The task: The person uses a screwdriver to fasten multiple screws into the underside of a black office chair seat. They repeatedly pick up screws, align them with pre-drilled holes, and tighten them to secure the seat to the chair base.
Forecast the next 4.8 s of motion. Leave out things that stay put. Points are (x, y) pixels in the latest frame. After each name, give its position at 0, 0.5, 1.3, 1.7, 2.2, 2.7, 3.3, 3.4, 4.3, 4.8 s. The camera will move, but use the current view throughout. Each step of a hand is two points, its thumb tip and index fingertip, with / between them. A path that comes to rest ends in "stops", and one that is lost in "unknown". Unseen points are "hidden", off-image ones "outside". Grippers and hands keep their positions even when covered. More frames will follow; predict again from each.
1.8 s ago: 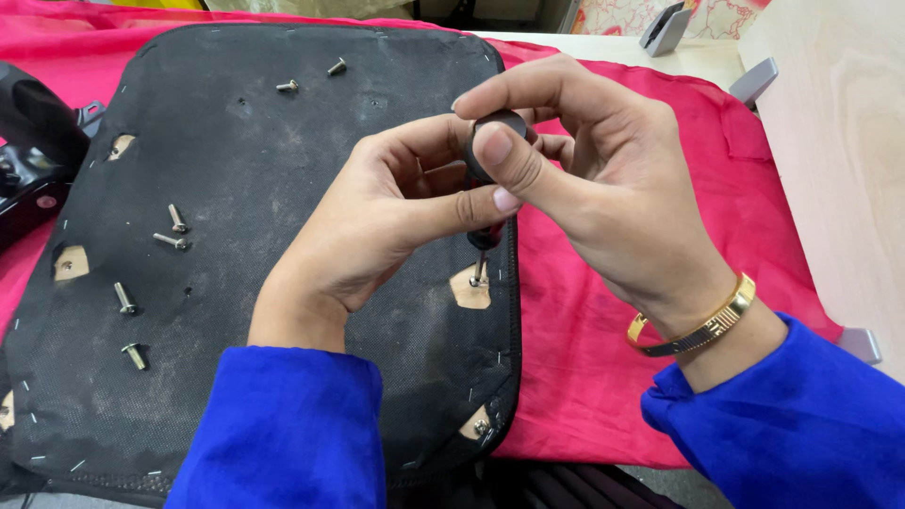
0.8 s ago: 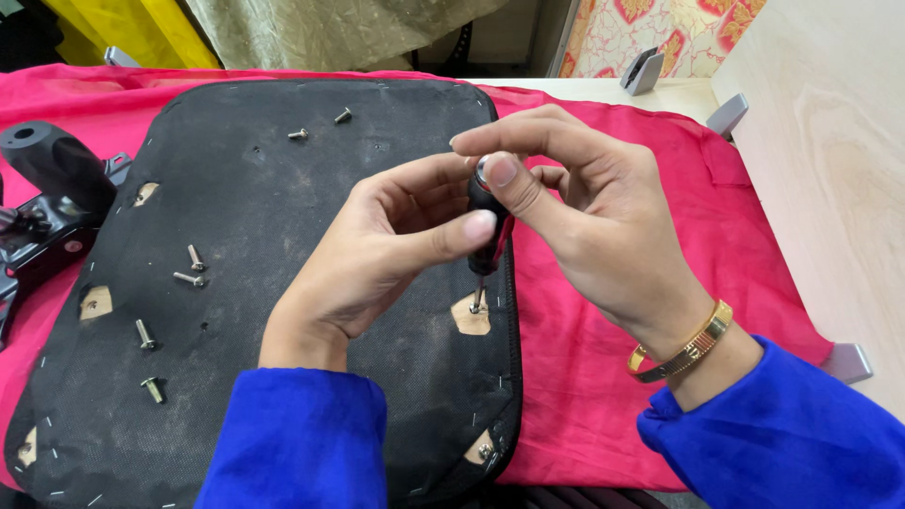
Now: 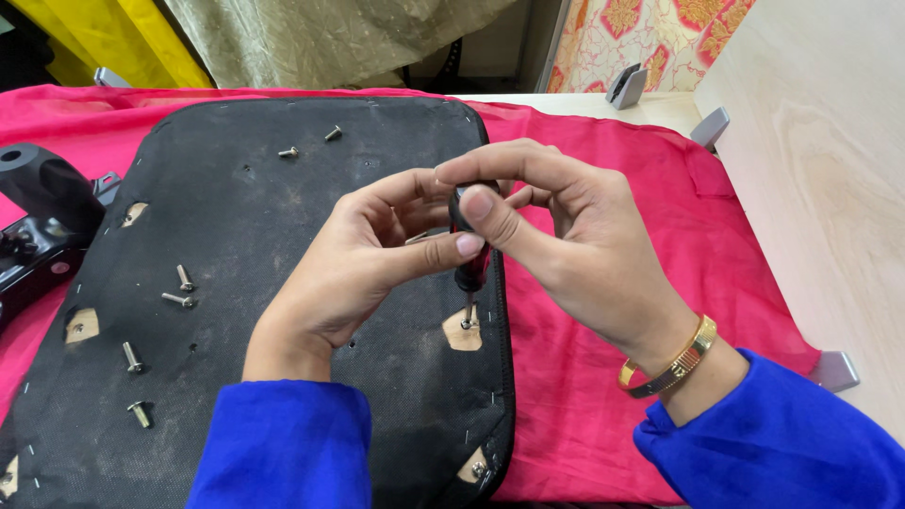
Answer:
left hand: (470, 248)/(478, 181) (487, 258)/(494, 186) (471, 244)/(475, 185) (474, 256)/(484, 200) (483, 264)/(488, 186) (490, 259)/(489, 202) (494, 257)/(500, 206) (494, 259)/(501, 205) (497, 248)/(497, 190) (497, 247)/(493, 182)
right hand: (468, 203)/(447, 175) (454, 215)/(448, 182) (480, 196)/(459, 164) (466, 188)/(451, 175) (472, 200)/(457, 187) (462, 202)/(447, 181) (466, 211)/(456, 185) (461, 213)/(450, 183) (459, 201)/(454, 175) (467, 196)/(452, 170)

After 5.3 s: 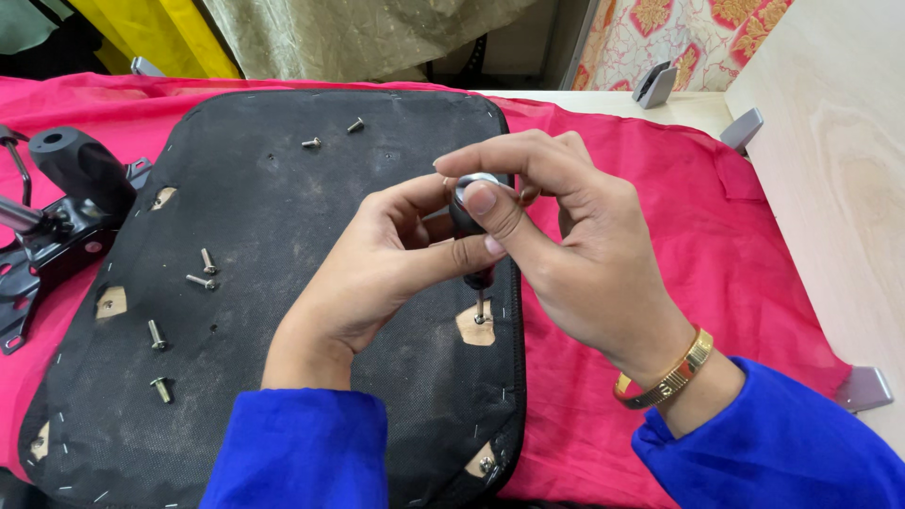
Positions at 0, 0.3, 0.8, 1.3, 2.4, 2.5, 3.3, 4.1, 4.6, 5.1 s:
black and red screwdriver: (479, 257) (481, 260) (486, 257) (476, 250) (466, 247) (472, 242) (485, 246) (469, 242) stops
silver screw: (479, 320) (478, 319) (474, 320) (469, 315) (452, 307) (462, 301) (467, 308) (455, 311) (460, 310) (464, 309)
left hand: (494, 249)/(504, 185) (495, 252)/(497, 200) (500, 241)/(508, 185) (496, 235)/(494, 190) (514, 252)/(508, 204) (514, 247)/(514, 196) (516, 246)/(498, 190) (504, 229)/(507, 199) (499, 238)/(502, 212) (503, 242)/(502, 208)
right hand: (465, 196)/(452, 167) (458, 212)/(459, 190) (460, 200)/(467, 172) (466, 185)/(461, 153) (467, 208)/(455, 176) (469, 208)/(464, 174) (458, 195)/(467, 167) (459, 179)/(456, 157) (446, 187)/(443, 162) (480, 179)/(466, 160)

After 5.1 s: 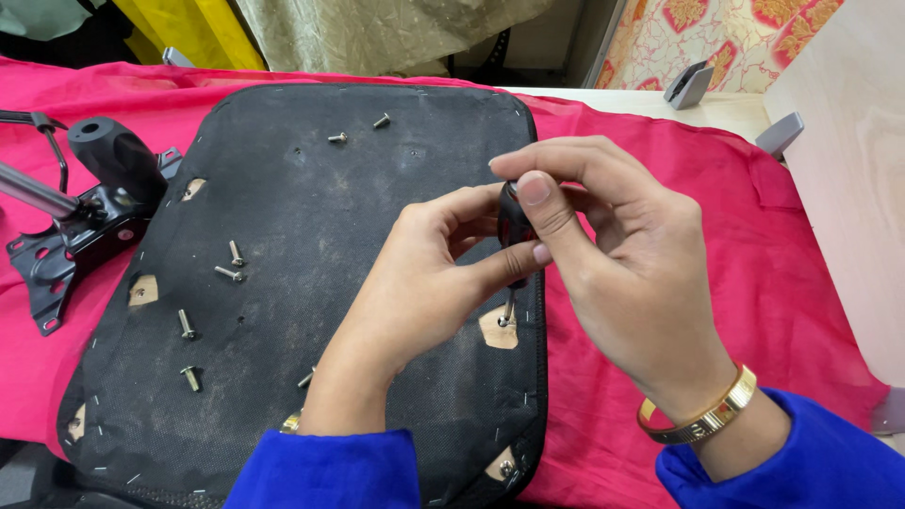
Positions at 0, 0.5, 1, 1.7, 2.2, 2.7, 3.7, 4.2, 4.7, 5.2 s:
black and red screwdriver: (516, 254) (523, 252) (518, 252) (519, 258) (520, 256) (525, 256) (519, 252) (524, 251) (529, 261) (537, 247)
left hand: (546, 255)/(542, 218) (551, 250)/(546, 219) (539, 254)/(534, 200) (540, 258)/(541, 207) (544, 260)/(546, 202) (542, 252)/(541, 192) (568, 221)/(546, 210) (557, 242)/(553, 199) (560, 241)/(527, 209) (547, 243)/(526, 183)
right hand: (530, 192)/(514, 171) (537, 176)/(523, 163) (525, 187)/(517, 167) (491, 198)/(507, 176) (492, 204)/(515, 168) (510, 189)/(514, 171) (462, 238)/(487, 199) (529, 199)/(521, 158) (516, 202)/(530, 168) (552, 172)/(540, 131)

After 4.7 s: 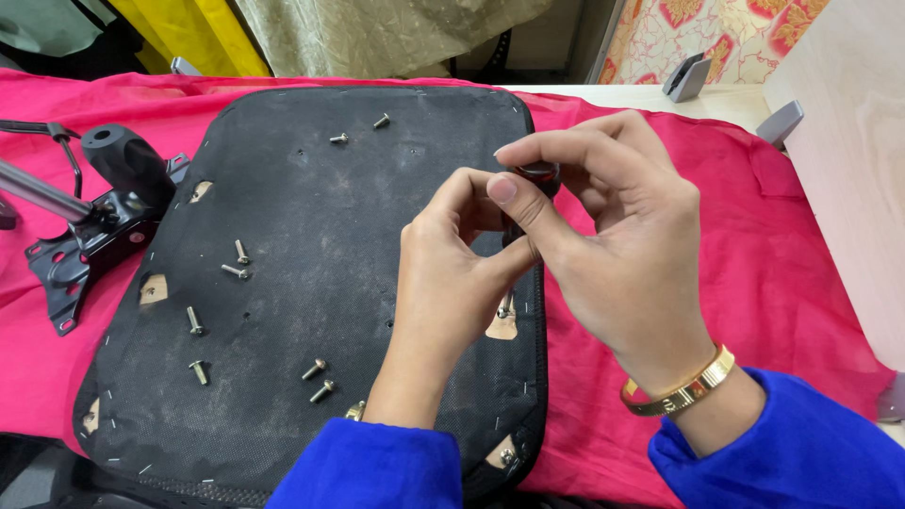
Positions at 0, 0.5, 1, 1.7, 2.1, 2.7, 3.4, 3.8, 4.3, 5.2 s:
black and red screwdriver: (518, 243) (526, 229) (519, 232) (513, 234) (512, 238) (512, 243) (517, 227) (509, 225) (506, 234) (517, 227)
left hand: (548, 224)/(516, 194) (536, 225)/(515, 169) (549, 233)/(525, 178) (549, 230)/(527, 198) (543, 234)/(521, 195) (542, 227)/(524, 191) (554, 224)/(536, 187) (552, 227)/(536, 197) (545, 239)/(528, 212) (519, 314)/(505, 301)
right hand: (501, 184)/(513, 151) (534, 154)/(522, 115) (527, 166)/(516, 139) (511, 169)/(504, 141) (503, 188)/(500, 159) (501, 187)/(501, 167) (525, 166)/(520, 150) (536, 160)/(506, 139) (517, 179)/(494, 158) (517, 184)/(515, 146)

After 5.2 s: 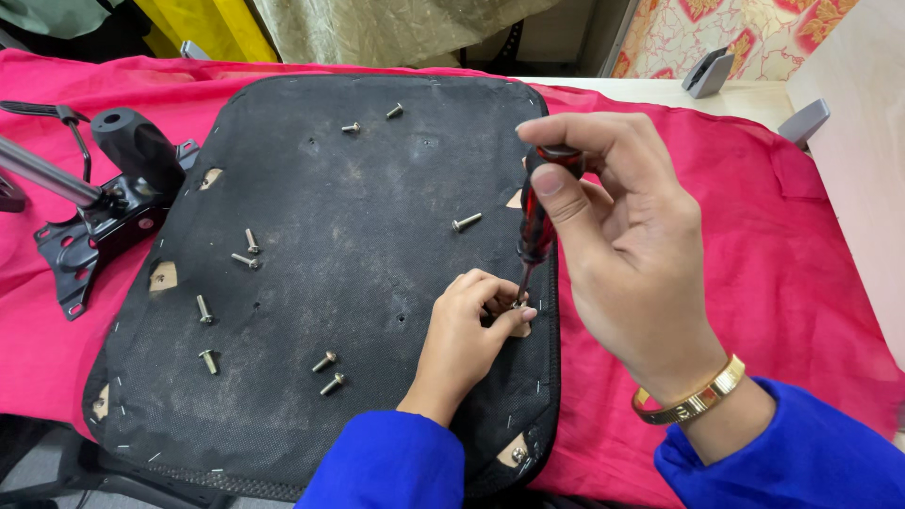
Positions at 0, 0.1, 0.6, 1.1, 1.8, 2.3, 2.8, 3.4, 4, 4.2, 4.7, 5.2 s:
black and red screwdriver: (537, 223) (542, 222) (533, 235) (546, 236) (547, 219) (556, 193) (521, 183) (525, 183) (552, 184) (552, 195) (566, 187) (550, 204)
left hand: (531, 314)/(517, 301) (537, 315)/(514, 304) (544, 322)/(518, 294) (499, 271)/(499, 182) (598, 216)/(575, 144) (636, 136)/(604, 141) (567, 119)/(540, 129) (562, 139)/(541, 132) (572, 138)/(579, 138) (606, 151)/(560, 141) (590, 155)/(598, 143) (601, 163)/(600, 161)
right hand: (539, 180)/(538, 142) (558, 174)/(549, 135) (521, 191)/(529, 145) (566, 172)/(553, 137) (625, 166)/(580, 132) (550, 294)/(573, 255) (560, 307)/(562, 267) stops

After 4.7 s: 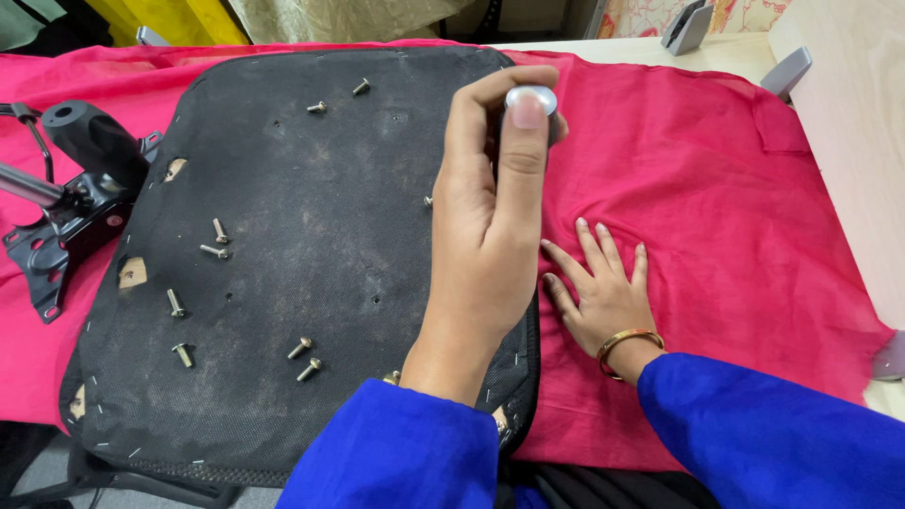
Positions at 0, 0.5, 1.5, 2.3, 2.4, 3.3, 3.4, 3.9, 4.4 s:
black and red screwdriver: (518, 153) (503, 173) (497, 159) (490, 180) (481, 181) (483, 186) (478, 202) (472, 209) (466, 190)
left hand: (538, 115)/(551, 102) (553, 123)/(556, 122) (495, 116)/(533, 113) (550, 130)/(490, 129) (549, 110)/(480, 122) (498, 274)/(406, 174) (510, 314)/(435, 208) (512, 329)/(449, 220) (510, 315)/(493, 254)

